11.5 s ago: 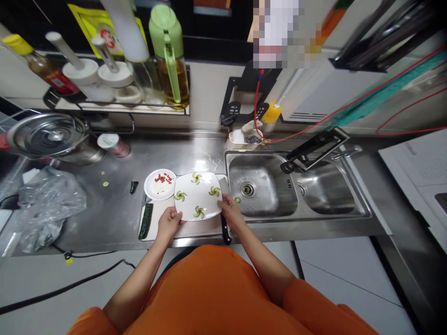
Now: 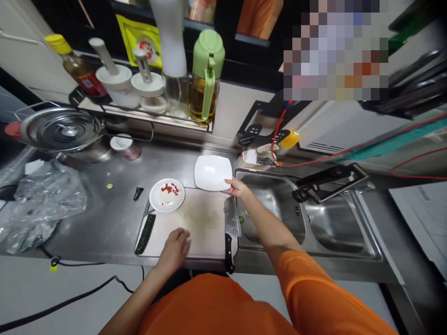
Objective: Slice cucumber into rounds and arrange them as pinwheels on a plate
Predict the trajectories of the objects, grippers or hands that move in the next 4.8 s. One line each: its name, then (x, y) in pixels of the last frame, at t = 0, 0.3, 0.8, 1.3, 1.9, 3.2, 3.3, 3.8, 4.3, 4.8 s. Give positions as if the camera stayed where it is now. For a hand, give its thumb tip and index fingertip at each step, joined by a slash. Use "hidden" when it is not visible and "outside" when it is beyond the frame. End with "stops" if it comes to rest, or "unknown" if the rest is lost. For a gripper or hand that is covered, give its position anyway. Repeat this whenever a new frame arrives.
long dark green cucumber piece: (145, 234) (145, 234) (145, 234) (148, 225) (201, 230) (201, 223) stops
black-handled kitchen knife: (230, 229) (230, 229) (230, 229) (230, 229) (228, 221) (211, 214) (211, 215) (215, 228) stops
left hand: (188, 240)/(190, 234) (187, 239)/(189, 232) (162, 227)/(161, 220) (151, 225)/(145, 218) (202, 231)/(205, 223) (203, 226)/(206, 221) stops

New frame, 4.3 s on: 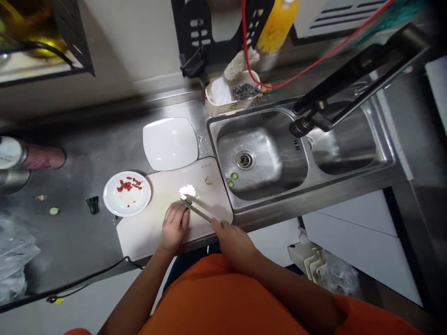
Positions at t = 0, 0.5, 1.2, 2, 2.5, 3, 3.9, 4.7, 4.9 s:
black-handled kitchen knife: (199, 209) (198, 208) (193, 204) (200, 210) (201, 210) (200, 209) (190, 200) (200, 211) (200, 211)
right hand: (227, 237)/(214, 226) (226, 235)/(214, 226) (217, 224)/(209, 222) (226, 234)/(215, 228) (227, 237)/(216, 230) (226, 235)/(215, 229) (212, 220)/(205, 219) (225, 236)/(216, 230) (226, 236)/(215, 230)

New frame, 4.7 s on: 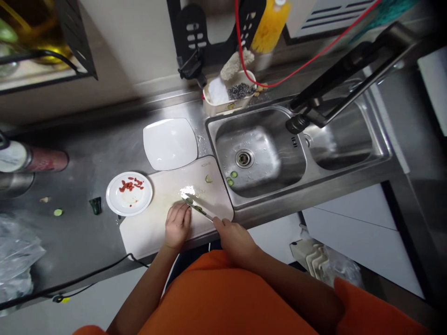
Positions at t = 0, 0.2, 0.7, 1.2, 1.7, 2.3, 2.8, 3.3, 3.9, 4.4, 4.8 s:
black-handled kitchen knife: (201, 208) (201, 208) (199, 206) (195, 202) (192, 199) (199, 206) (200, 207) (198, 205) (190, 198) (199, 198) (199, 207)
right hand: (226, 232)/(217, 227) (227, 233)/(217, 227) (226, 229)/(216, 226) (220, 222)/(211, 221) (217, 219)/(208, 215) (225, 229)/(215, 224) (226, 230)/(216, 226) (223, 228)/(214, 226) (212, 217)/(205, 216) (223, 221)/(214, 215) (224, 229)/(214, 225)

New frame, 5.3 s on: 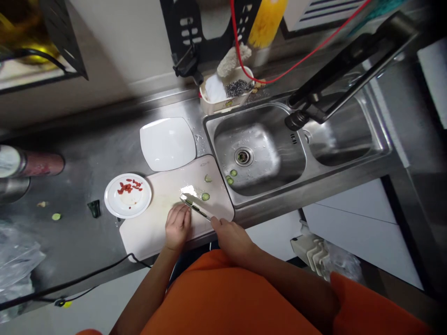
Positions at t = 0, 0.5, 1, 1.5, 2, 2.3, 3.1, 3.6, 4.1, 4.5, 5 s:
black-handled kitchen knife: (198, 207) (193, 202) (191, 199) (197, 204) (198, 207) (197, 206) (188, 200) (201, 192) (198, 208) (198, 207) (193, 202)
right hand: (224, 229)/(215, 226) (218, 224)/(210, 222) (213, 218)/(206, 216) (223, 227)/(213, 222) (223, 230)/(214, 226) (222, 229)/(213, 227) (210, 219)/(204, 217) (223, 218)/(214, 210) (223, 230)/(214, 226) (222, 231)/(214, 227) (217, 225)/(209, 222)

